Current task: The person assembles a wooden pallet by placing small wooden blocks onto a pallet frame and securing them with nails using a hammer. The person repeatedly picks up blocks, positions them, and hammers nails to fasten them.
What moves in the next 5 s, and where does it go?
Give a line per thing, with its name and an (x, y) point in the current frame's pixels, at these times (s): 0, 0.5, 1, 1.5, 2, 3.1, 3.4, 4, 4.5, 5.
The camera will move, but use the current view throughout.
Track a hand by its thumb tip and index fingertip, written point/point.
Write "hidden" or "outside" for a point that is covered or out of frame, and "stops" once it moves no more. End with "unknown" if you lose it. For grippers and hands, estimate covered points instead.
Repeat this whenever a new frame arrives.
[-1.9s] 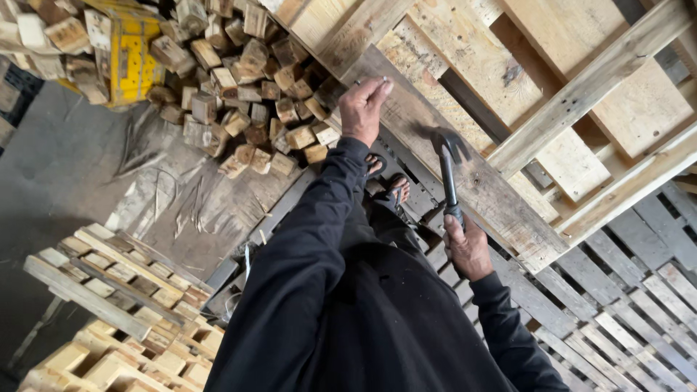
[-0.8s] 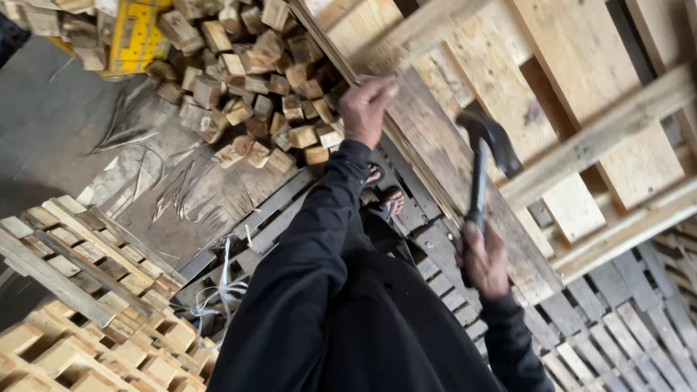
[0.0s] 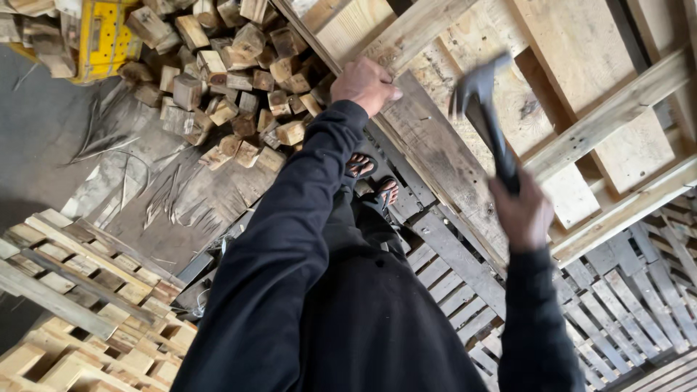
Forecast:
claw hammer with black grip: (492, 128) (481, 89) (481, 89) (481, 89) (481, 89) (490, 80) (442, 188) (443, 202) (498, 190) (581, 295)
long weathered plank assembly with blocks: (457, 163) (462, 185) (469, 184) (463, 179) (471, 167) (462, 180) (475, 192) stops
left hand: (399, 94)/(388, 85) (398, 97)/(386, 88) (393, 98)/(386, 96) (391, 94)/(383, 84) (395, 79)/(388, 69) (382, 84)/(372, 70) (390, 91)/(367, 69) (413, 40)/(393, 37) (402, 48)/(378, 43) (394, 53)/(384, 44)
right hand: (489, 185)/(507, 172) (394, 203)/(411, 179) (399, 147)/(414, 132) (396, 139)/(417, 121) (391, 130)/(390, 124) (495, 139)/(505, 132) (434, 233)/(433, 232) (430, 244)/(426, 243) (475, 235)/(460, 238) (543, 297)/(530, 261)

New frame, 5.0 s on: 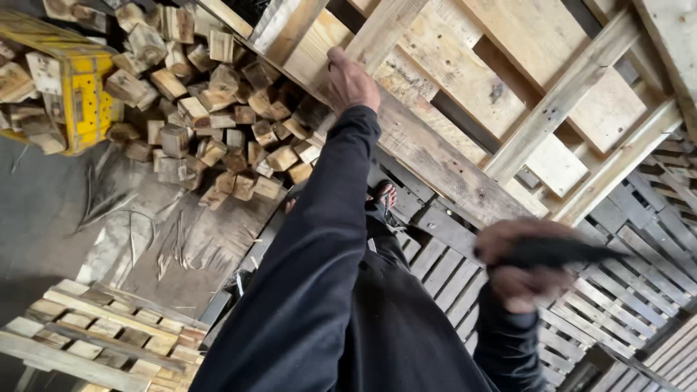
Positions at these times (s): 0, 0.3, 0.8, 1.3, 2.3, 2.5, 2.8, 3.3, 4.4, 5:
claw hammer with black grip: (566, 252) (419, 181) (424, 170) (434, 182) (426, 186) (431, 189) (428, 189) (434, 191) (528, 244) (399, 170)
left hand: (353, 62)/(343, 56) (351, 59)/(344, 56) (348, 58)/(337, 54) (318, 94)/(327, 86) (328, 128)/(340, 132) (349, 114)/(350, 109) (372, 96)/(370, 91) (375, 109)/(375, 103) (392, 140)/(335, 101) (393, 140)/(336, 99)
right hand: (534, 261)/(517, 230) (422, 210)/(426, 208) (422, 211)/(420, 216) (429, 221)/(424, 229) (418, 222)/(418, 223) (417, 223)/(418, 222) (423, 222)/(423, 226) (428, 225)/(425, 224) (460, 232)/(450, 213) (428, 182)/(426, 186)

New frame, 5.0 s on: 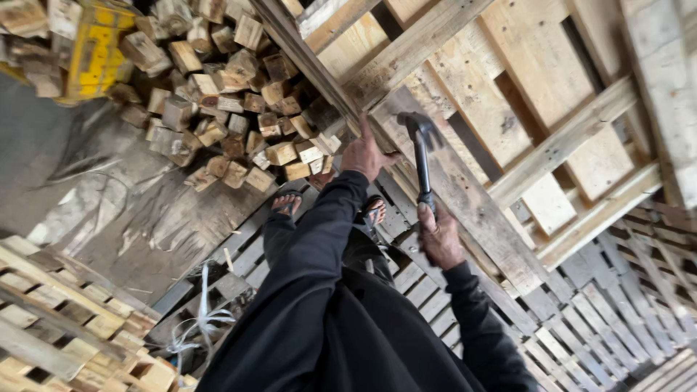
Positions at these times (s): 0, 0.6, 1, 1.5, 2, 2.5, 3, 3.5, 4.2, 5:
claw hammer with black grip: (423, 169) (453, 148) (416, 167) (469, 178) (570, 194) (520, 210) (520, 210) (520, 210) hidden hidden
long weathered plank assembly with blocks: (457, 191) (457, 191) (457, 191) (457, 191) (457, 191) (443, 174) (299, 242) (257, 307) (165, 306) outside
left hand: (402, 156)/(355, 107) (401, 156)/(357, 106) (399, 154)/(356, 106) (384, 150)/(355, 122) (410, 195)/(414, 209) (435, 160)/(436, 168) (271, 235)/(296, 242) (236, 300)/(226, 298) (191, 322)/(189, 325) outside
right hand: (433, 197)/(429, 201) (449, 193)/(444, 198) (419, 201)/(422, 202) (436, 213)/(436, 213) (519, 207)/(535, 198) (483, 179)/(487, 175) (366, 222)/(366, 213) (266, 307)/(276, 290) (140, 301)/(136, 288) (74, 307)/(85, 297)

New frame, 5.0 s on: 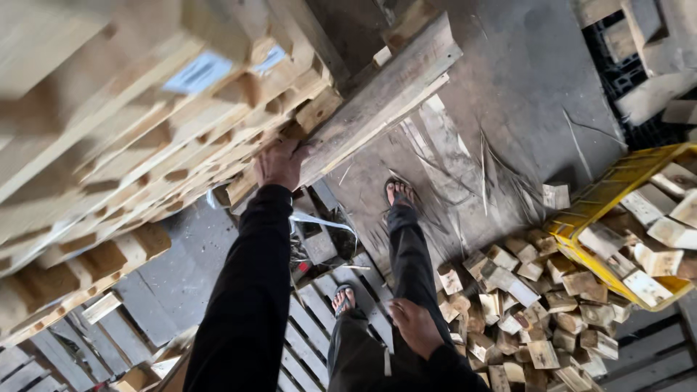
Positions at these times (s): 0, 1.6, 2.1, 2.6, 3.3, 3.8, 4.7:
long weathered plank assembly with blocks: (365, 114) (360, 96) (352, 105) stops
left hand: (316, 146)/(306, 143) (277, 114)/(272, 142) (330, 131)/(285, 114) (341, 153)/(302, 114) outside outside outside

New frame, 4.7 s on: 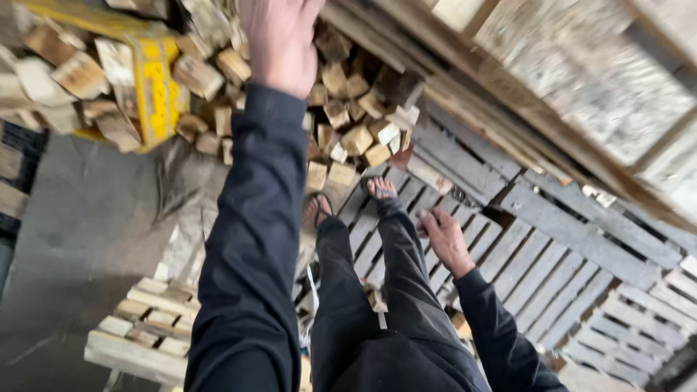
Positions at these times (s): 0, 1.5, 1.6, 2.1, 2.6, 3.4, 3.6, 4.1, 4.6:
pale yellow wooden block: hidden (329, 171) (329, 186) (324, 196) (307, 206) (352, 208) (423, 192) (645, 38) (643, 40)
brown wooden block with dark end: (377, 155) (377, 155) (377, 155) (358, 166) (303, 226) (341, 245) (395, 241) outside (657, 3)
tan wooden block: hidden hidden hidden (335, 180) (335, 180) (392, 201) (525, 223) (641, 126) (644, 121)
left hand: (263, 9)/(283, 1) (344, 172)/(316, 167) (336, 178)/(315, 179) (317, 182)/(308, 188) (286, 204)/(306, 201) (330, 205)/(336, 199) (388, 189)/(412, 200) outside (681, 26)/outside
right hand: (422, 209)/(417, 218) (329, 174)/(337, 164) (339, 173)/(343, 170) (352, 152)/(358, 149) (314, 231)/(316, 202) (387, 198)/(411, 172) (519, 238)/(569, 214) (584, 146)/(673, 106) (589, 151)/(654, 105)

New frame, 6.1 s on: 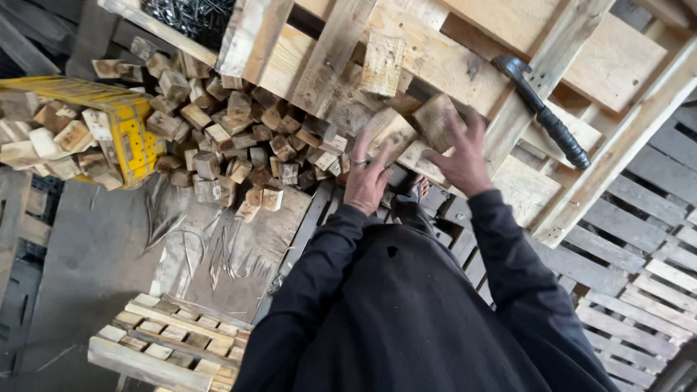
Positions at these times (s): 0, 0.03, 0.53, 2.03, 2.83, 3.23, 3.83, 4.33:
claw hammer with black grip: (539, 109) (539, 109) (529, 103) (485, 191) (516, 175) (450, 162) (506, 120) (488, 134)
brown wooden block with dark end: (387, 133) (388, 132) (367, 131) (330, 135) (392, 114) (388, 108) (391, 100) (402, 97)
left hand: (392, 168)/(386, 130) (391, 169)/(377, 129) (356, 145)/(360, 133) (329, 147)/(298, 131) (401, 142)/(361, 105) (402, 136)/(359, 103) (407, 129)/(360, 96) (415, 128)/(368, 97)
right hand: (433, 154)/(457, 108) (443, 151)/(471, 105) (532, 142)/(554, 119) (459, 224)/(463, 224) (496, 227)/(491, 217) (464, 182)/(465, 185) (508, 167)/(501, 162) (499, 184)/(494, 176)

